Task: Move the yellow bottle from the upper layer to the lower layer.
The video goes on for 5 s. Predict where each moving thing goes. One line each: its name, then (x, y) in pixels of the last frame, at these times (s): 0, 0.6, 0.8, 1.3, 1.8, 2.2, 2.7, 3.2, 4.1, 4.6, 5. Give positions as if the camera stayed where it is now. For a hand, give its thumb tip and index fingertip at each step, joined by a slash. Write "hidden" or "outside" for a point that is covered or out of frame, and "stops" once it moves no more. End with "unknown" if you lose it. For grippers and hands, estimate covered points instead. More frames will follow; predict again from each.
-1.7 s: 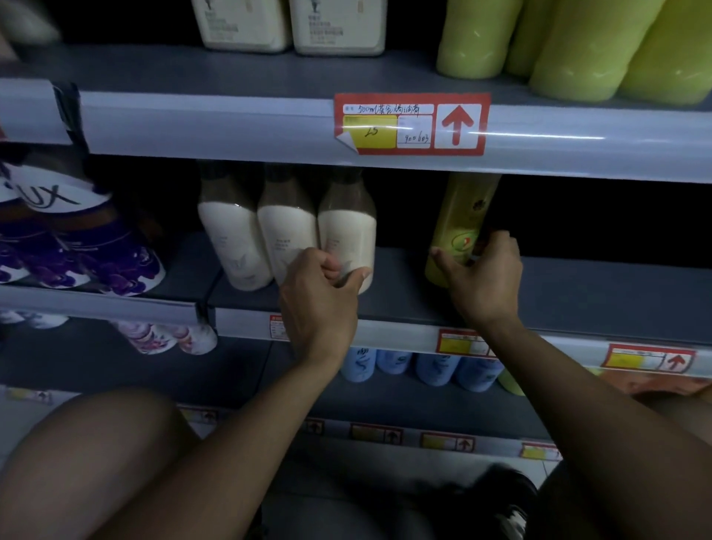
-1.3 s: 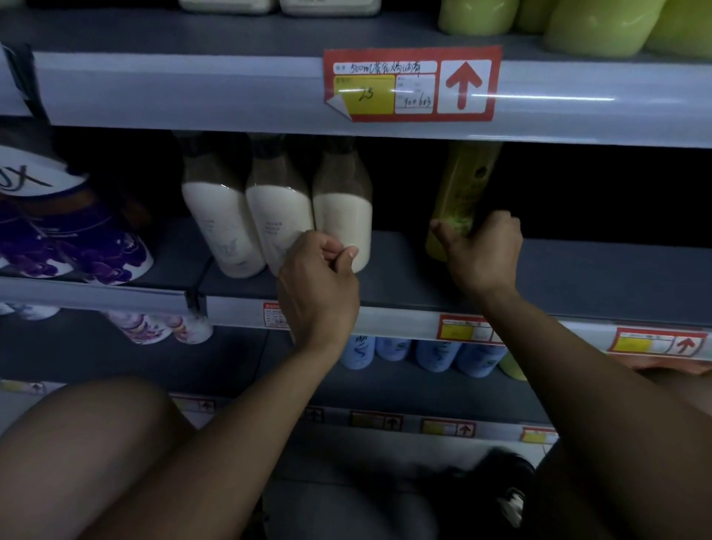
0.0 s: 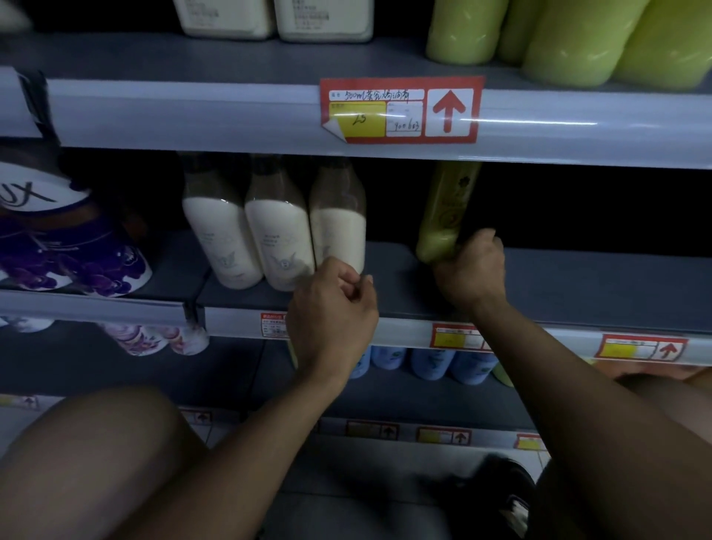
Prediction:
yellow bottle with white cap: (448, 205) (448, 205) (448, 205) (451, 202) (440, 203) (460, 218) stops
yellow bottle with white cap: (581, 39) (581, 39) (581, 39) (581, 39) (581, 39) (581, 39) (581, 39) (581, 39) outside outside outside
yellow bottle with white cap: (667, 42) (667, 42) (667, 42) (667, 42) (667, 42) (667, 42) (667, 42) (667, 42) outside outside outside
left hand: (369, 271)/(358, 284) (416, 265)/(408, 265) (445, 251)/(416, 240) (457, 241)/(439, 252) (453, 244)/(421, 243) (433, 270)/(409, 242) (449, 246)/(434, 227) outside outside unknown
right hand: (435, 258)/(471, 242) (477, 266)/(482, 268) (512, 269)/(513, 270) (556, 263)/(548, 264) (556, 277)/(548, 278) (565, 308)/(560, 310) (595, 298)/(608, 305) outside outside outside outside

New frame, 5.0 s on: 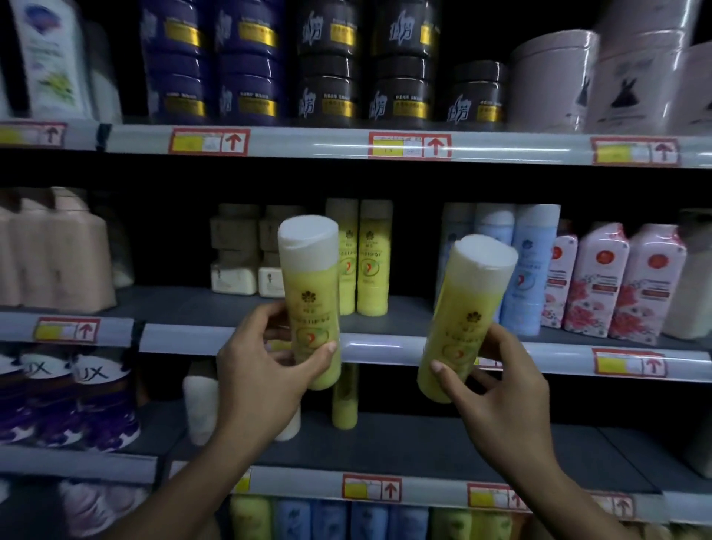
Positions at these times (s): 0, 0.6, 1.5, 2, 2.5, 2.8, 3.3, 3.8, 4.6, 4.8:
yellow bottle with white cap: (313, 303) (321, 446) (335, 406) (336, 395) (337, 391) (339, 393) (340, 392) (340, 393) (340, 399) (340, 399)
yellow bottle with white cap: (465, 318) (416, 454) (385, 409) (382, 392) (379, 388) (375, 386) (374, 385) (373, 389) (371, 395) (371, 395)
left hand: (333, 348)/(304, 309) (337, 492)/(315, 456) (353, 423)/(331, 411) (355, 411)/(326, 399) (349, 424)/(325, 397) (348, 424)/(324, 396) (350, 423)/(326, 397) (346, 431)/(323, 395) (331, 387)/(333, 371) (329, 335)/(325, 322)
right hand: (438, 368)/(464, 329) (406, 508)/(422, 454) (378, 429)/(392, 409) (372, 407)/(388, 412) (373, 413)/(385, 409) (370, 409)/(380, 402) (368, 407)/(378, 403) (369, 417)/(387, 421) (377, 395)/(382, 373) (375, 348)/(386, 326)

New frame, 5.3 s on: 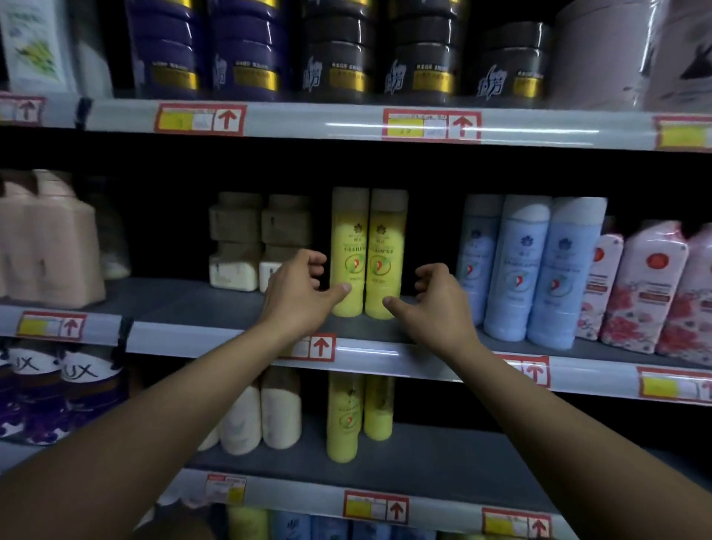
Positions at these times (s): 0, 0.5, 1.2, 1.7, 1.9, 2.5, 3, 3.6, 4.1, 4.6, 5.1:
yellow bottle with white cap: (349, 252) (346, 242) (345, 243) (351, 274) (355, 316) (375, 449) (381, 434) (375, 419) (375, 409) (376, 404) (376, 403)
yellow bottle with white cap: (386, 254) (389, 245) (393, 244) (405, 273) (407, 314) (423, 455) (426, 437) (415, 423) (413, 415) stops
left hand: (350, 283)/(324, 256) (364, 280)/(338, 254) (358, 275)/(336, 248) (362, 319)/(338, 281) (364, 369)/(342, 328) (385, 505)/(366, 464) (401, 458)/(377, 431) (392, 450)/(362, 424) (386, 448)/(361, 439) (387, 440)/(369, 443) (388, 437)/(375, 448)
right hand: (382, 299)/(416, 272) (364, 281)/(394, 266) (370, 280)/(391, 255) (379, 326)/(404, 287) (383, 375)/(409, 334) (406, 510)/(426, 472) (412, 472)/(431, 443) (402, 456)/(420, 425) (400, 454)/(417, 417) (397, 447)/(413, 416) (402, 448)/(415, 416)

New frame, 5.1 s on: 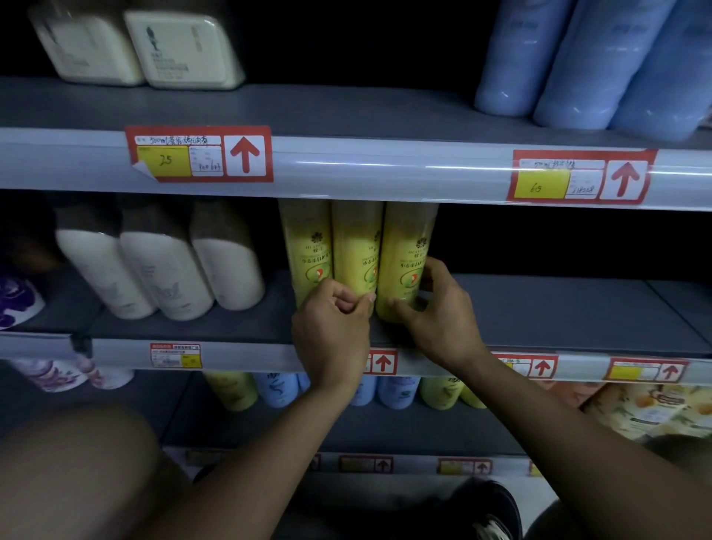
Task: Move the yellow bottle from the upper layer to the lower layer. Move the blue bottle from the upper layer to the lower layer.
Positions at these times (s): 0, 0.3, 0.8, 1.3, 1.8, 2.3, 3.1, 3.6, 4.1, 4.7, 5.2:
yellow bottle with white cap: (356, 251) (463, 276) stops
yellow bottle with white cap: (405, 258) (406, 259) (409, 282) stops
light blue bottle with white cap: (601, 60) (601, 60) (601, 60) (601, 60) (601, 60) (601, 60) (558, 5) outside (556, 116) (508, 346) (488, 352)
light blue bottle with white cap: (671, 73) (671, 73) (671, 73) (671, 73) (671, 73) (671, 73) outside outside outside (633, 368) (587, 357)
left hand: (372, 290)/(356, 304) (374, 300)/(363, 312) (423, 309)/(417, 314) (463, 308)/(465, 315) (513, 323)/(526, 338) (667, 129)/(679, 136) (676, 2)/outside outside outside (610, 422)/(562, 376) (554, 400)/(519, 373)
right hand: (390, 301)/(408, 264) (388, 308)/(417, 265) (422, 315)/(431, 276) (472, 318)/(463, 300) (561, 306)/(548, 293) outside (694, 22)/outside outside outside (644, 441)/(680, 394) (600, 415)/(620, 375)

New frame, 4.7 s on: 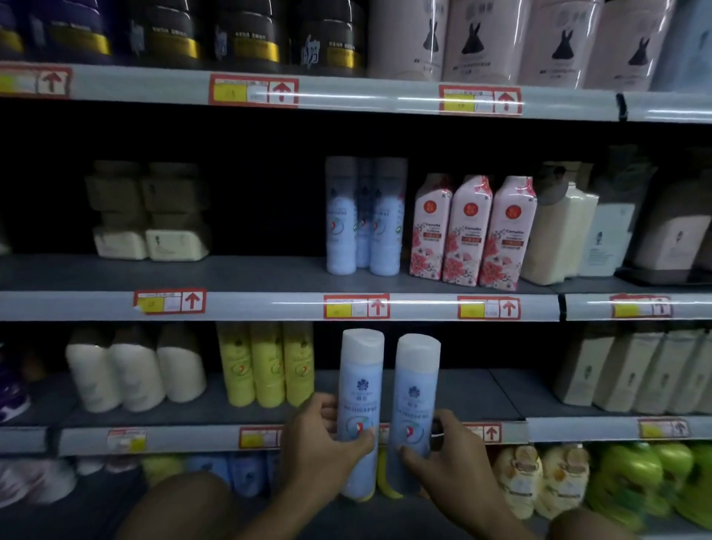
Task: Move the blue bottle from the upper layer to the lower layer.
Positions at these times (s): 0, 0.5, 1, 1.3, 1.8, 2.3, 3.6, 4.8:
light blue bottle with white cap: (360, 413) (363, 423) (364, 361) (362, 355) (359, 353) (353, 348) stops
light blue bottle with white cap: (413, 414) (407, 415) (397, 364) (391, 354) (388, 353) (381, 349) (379, 350) (373, 345)
left hand: (373, 437)/(349, 412) (375, 443)/(353, 425) (378, 365)/(353, 350) (379, 359)/(346, 358) (364, 376)/(344, 361) (358, 364)/(336, 359) (357, 386)/(346, 364) (327, 297)/(324, 268)
right hand: (398, 451)/(416, 421) (398, 448)/(412, 422) (394, 392)/(402, 369) (386, 374)/(396, 363) (379, 384)/(392, 367) (375, 373)/(385, 360) (372, 385)/(392, 368) (380, 282)/(396, 252)

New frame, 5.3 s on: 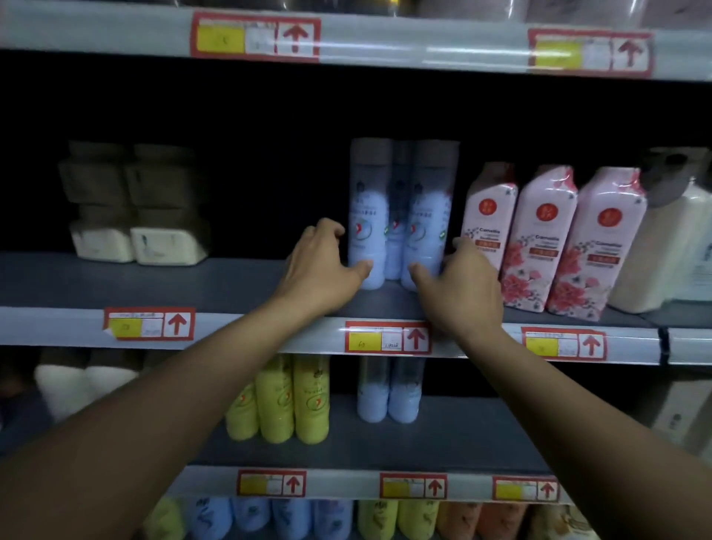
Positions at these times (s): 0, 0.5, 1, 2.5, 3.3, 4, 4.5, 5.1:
light blue bottle with white cap: (369, 214) (370, 212) (368, 231) (393, 485) (381, 400) (378, 385) (378, 383) (377, 395)
light blue bottle with white cap: (429, 215) (428, 212) (420, 233) (445, 454) (421, 399) (418, 386) (416, 384) (415, 395)
left hand: (369, 262)/(340, 230) (381, 255)/(351, 231) (384, 273)/(351, 243) outside/(397, 503) (401, 436)/(373, 398) (389, 432)/(364, 392) (387, 427)/(362, 391) (374, 444)/(351, 391)
right hand: (414, 262)/(445, 256) (402, 253)/(441, 248) (392, 270)/(422, 239) (436, 533)/(457, 477) (407, 431)/(422, 394) (401, 431)/(427, 406) (401, 424)/(425, 398) (409, 451)/(436, 413)

